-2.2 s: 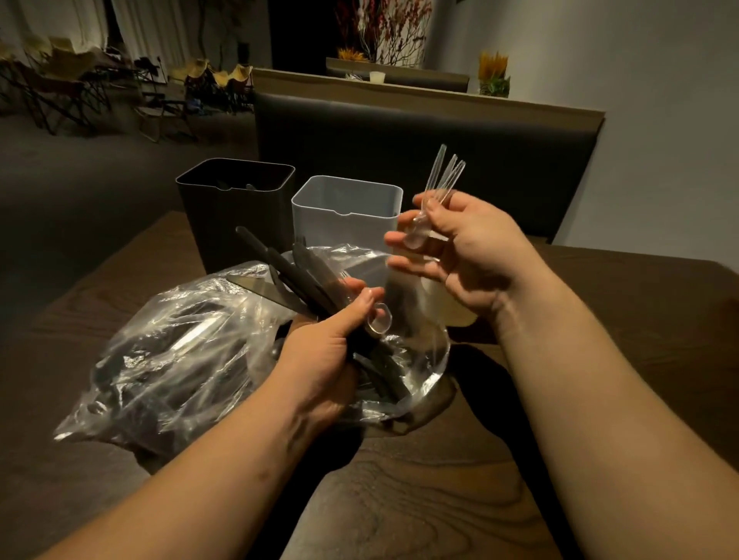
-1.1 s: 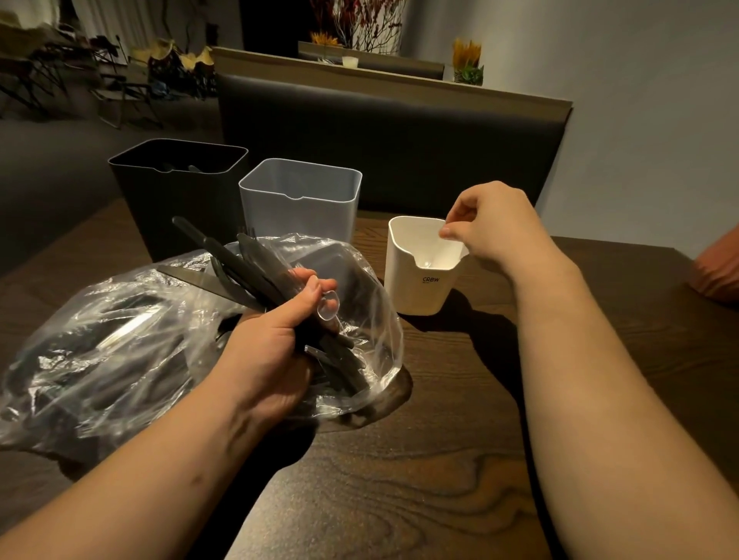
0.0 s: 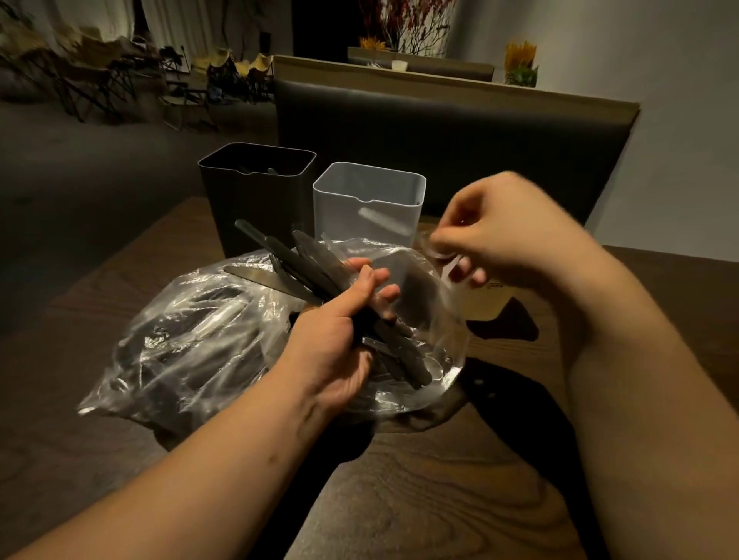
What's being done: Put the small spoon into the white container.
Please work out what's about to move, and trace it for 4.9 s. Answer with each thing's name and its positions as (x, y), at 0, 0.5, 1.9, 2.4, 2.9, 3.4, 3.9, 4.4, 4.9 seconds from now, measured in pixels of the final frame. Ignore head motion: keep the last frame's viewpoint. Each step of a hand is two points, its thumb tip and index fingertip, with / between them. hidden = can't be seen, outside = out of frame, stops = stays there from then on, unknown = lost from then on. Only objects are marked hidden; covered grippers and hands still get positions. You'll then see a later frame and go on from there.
small clear spoon: (402, 230) (522, 225) hidden hidden hidden hidden hidden hidden hidden
bunch of small clear spoons: hidden hidden (364, 247) (488, 205) (507, 254) hidden hidden hidden hidden
small clear spoon: hidden hidden (436, 401) (436, 401) (436, 401) (436, 401) (420, 398) (473, 286) (510, 254)
bundle of black plastic cutlery: (329, 293) (338, 291) (334, 303) (323, 296) (328, 292) (323, 293) (323, 296) (330, 295) (352, 296)
left hand: (379, 269)/(380, 260) (385, 277)/(390, 256) (369, 268)/(380, 268) (361, 265)/(360, 263) (367, 268)/(367, 268) (369, 267)/(367, 275) (368, 268)/(364, 274) (354, 257)/(369, 273) (387, 286)/(390, 260)
right hand: (438, 236)/(442, 241) (524, 210)/(519, 202) (397, 255)/(381, 255) (519, 187)/(502, 185) (508, 228)/(506, 210) (472, 226)/(472, 221) (424, 389)/(430, 359) (476, 269)/(475, 262) (526, 237)/(526, 239)

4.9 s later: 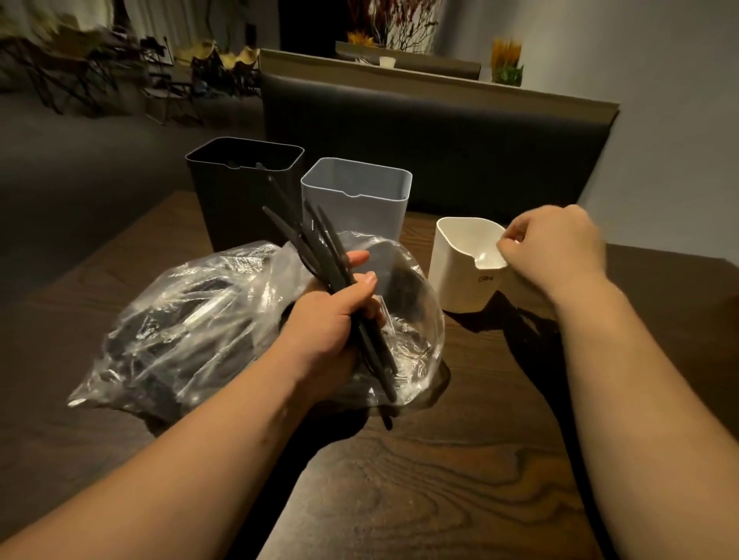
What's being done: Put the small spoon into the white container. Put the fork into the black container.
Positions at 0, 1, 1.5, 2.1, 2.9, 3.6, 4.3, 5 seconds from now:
bundle of black plastic cutlery: (341, 289) (325, 245) (311, 255) (285, 253) (315, 264) (306, 269) (274, 267) (276, 266)
black plastic knife: hidden (363, 211) (382, 194) (325, 82) (273, 156) stops
black plastic knife: hidden hidden hidden hidden (344, 209) (390, 172) (315, 126) hidden
black plastic fork: hidden hidden hidden hidden (323, 211) (369, 175) (291, 163) (300, 161)
left hand: (375, 279)/(378, 253) (353, 231)/(365, 232) (338, 237)/(353, 235) (314, 224)/(331, 222) (345, 241)/(367, 258) (340, 252)/(341, 245) (300, 238)/(304, 240) (301, 235)/(306, 240)
right hand: (508, 232)/(508, 234) (330, 197)/(343, 206) (374, 139)/(364, 145) (345, 52)/(363, 21) (330, 180)/(325, 187) (378, 153)/(399, 140) (325, 116)/(339, 99) (324, 62)/(304, 89)

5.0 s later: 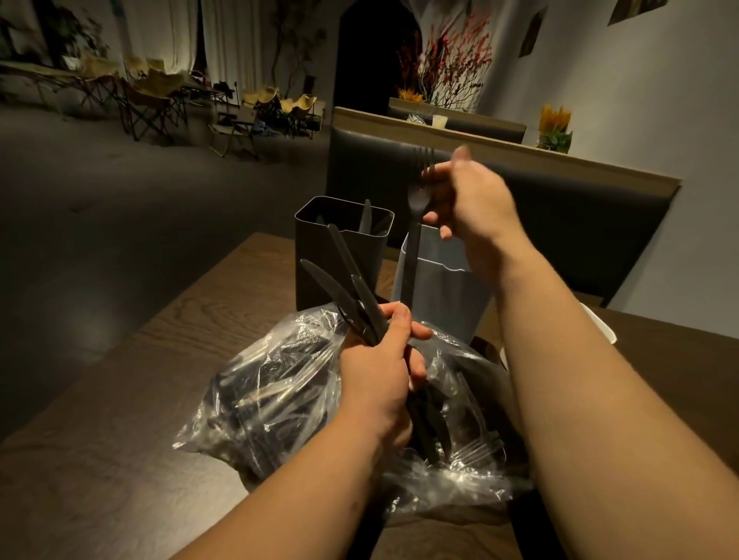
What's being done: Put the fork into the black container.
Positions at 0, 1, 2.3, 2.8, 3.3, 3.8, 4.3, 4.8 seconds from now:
bundle of black plastic cutlery: (379, 333) (407, 338) (434, 367) (419, 362) (424, 369) (439, 373) (423, 368) (409, 351)
black plastic fork: (413, 237) (498, 262) hidden hidden hidden hidden hidden hidden
bunch of black plastic knives: hidden hidden (517, 279) (524, 280) (518, 290) (496, 293) (543, 223) (426, 160)
left hand: (406, 305)/(411, 311) (427, 347)/(438, 344) (469, 341)/(480, 332) (442, 322)/(449, 327) (444, 330)/(454, 319) (454, 320)/(490, 345) (435, 313)/(462, 324) (414, 306)/(432, 322)
right hand: (448, 153)/(422, 172) (494, 250)/(487, 254) (481, 250)/(486, 249) (472, 268)/(466, 250) (488, 263)/(477, 277) (457, 258)/(457, 272) (553, 157)/(527, 161) (447, 79)/(422, 121)

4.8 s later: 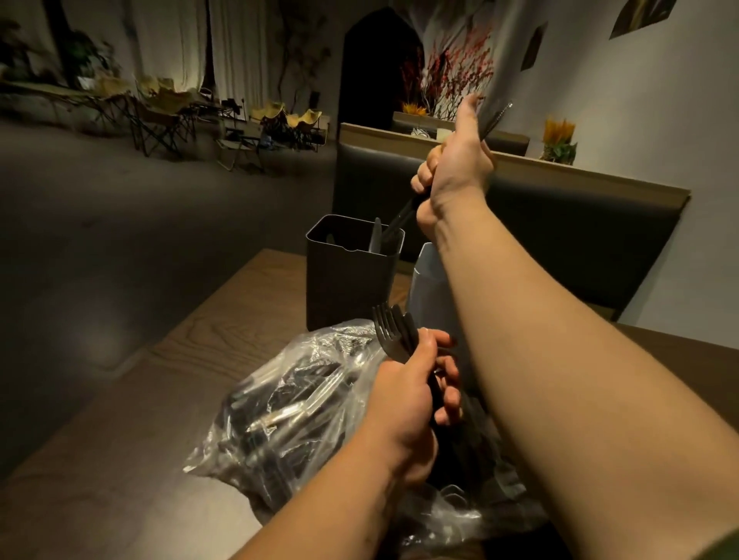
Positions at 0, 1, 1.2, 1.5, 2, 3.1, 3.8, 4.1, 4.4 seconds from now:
bundle of black plastic cutlery: (425, 375) (434, 386) (439, 387) (419, 371) (428, 361) (418, 345) (458, 378) (462, 405) (452, 411)
bunch of black plastic knives: (439, 181) (390, 241) stops
left hand: (429, 329)/(448, 345) (451, 340)/(461, 339) (459, 348)/(469, 334) (397, 308)/(428, 301) (440, 343)/(453, 313) (425, 328)/(441, 316) (437, 333)/(468, 365) (464, 347)/(506, 391) (472, 345)/(495, 400)
right hand: (459, 102)/(435, 143) (402, 210)/(416, 192) (453, 263)/(452, 273) (470, 394)/(470, 408) (483, 383)/(479, 379) (477, 353)/(478, 338) (547, 297)/(538, 269) (489, 338)/(480, 309) (468, 328)/(450, 305)

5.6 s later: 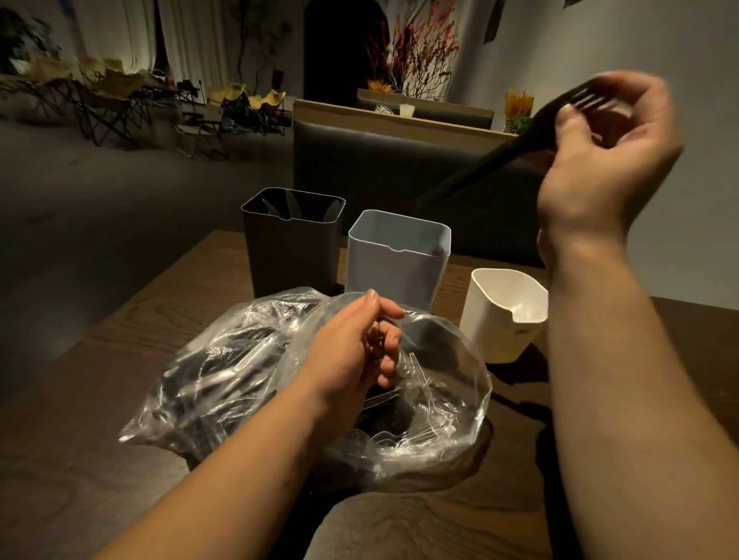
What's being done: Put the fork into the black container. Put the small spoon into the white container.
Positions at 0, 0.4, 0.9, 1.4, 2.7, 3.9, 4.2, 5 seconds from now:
bundle of black plastic cutlery: (520, 144) (431, 245) (446, 243) stops
clear plastic bag of cutlery: (294, 379) (294, 379) (289, 399) (289, 393) (296, 390) (310, 394) stops
left hand: (377, 294)/(404, 317) (387, 302)/(411, 326) (370, 352)/(390, 347) (395, 414)/(378, 375) (399, 366)/(396, 336) (344, 315)/(362, 349) (342, 312)/(359, 347) (366, 335)/(364, 339)
right hand: (567, 109)/(601, 80) (438, 230)/(438, 223) (410, 370)/(407, 368) (435, 382)/(426, 374) (389, 409)/(371, 378) (335, 416)/(355, 395) (343, 414)/(359, 421) (449, 398)/(431, 384)

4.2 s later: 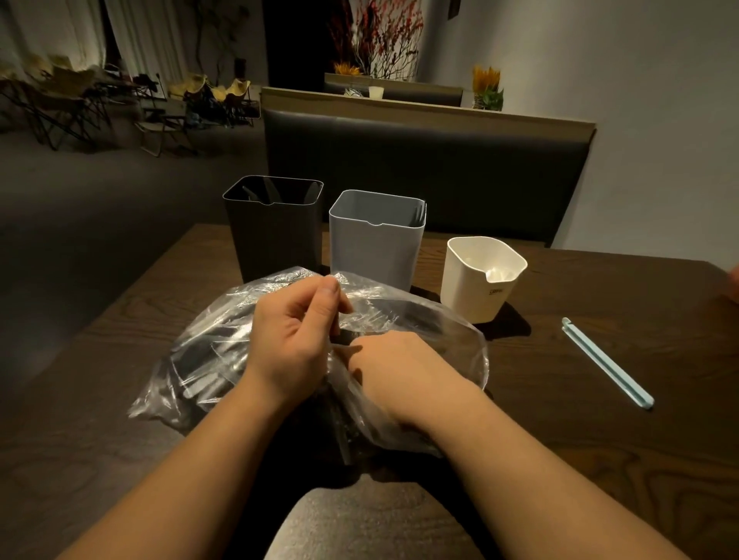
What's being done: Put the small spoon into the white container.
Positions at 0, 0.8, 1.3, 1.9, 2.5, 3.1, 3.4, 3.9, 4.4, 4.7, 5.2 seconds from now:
bundle of black and clear cutlery: hidden (427, 338) (442, 333) (472, 324) (489, 325) (505, 297) (487, 283) (393, 309) (378, 316) (377, 311) (383, 324)
left hand: (329, 279)/(348, 311) (353, 300)/(352, 305) (354, 319)/(352, 284) (373, 338)/(371, 330) (390, 367)/(391, 341) (371, 306)/(363, 307) (432, 344)/(415, 335) (390, 287)/(410, 290) (417, 290)/(405, 299) (408, 290)/(397, 290) (394, 290)/(379, 292)
right hand: (339, 376)/(354, 382) (433, 353)/(417, 343) (452, 352)/(445, 350) (483, 351)/(479, 351) (494, 351)/(494, 352) (501, 321)/(497, 315) (481, 316)/(473, 303) (405, 352)/(391, 356) (381, 360)/(375, 362) (379, 365)/(373, 368) (392, 378)/(389, 363)

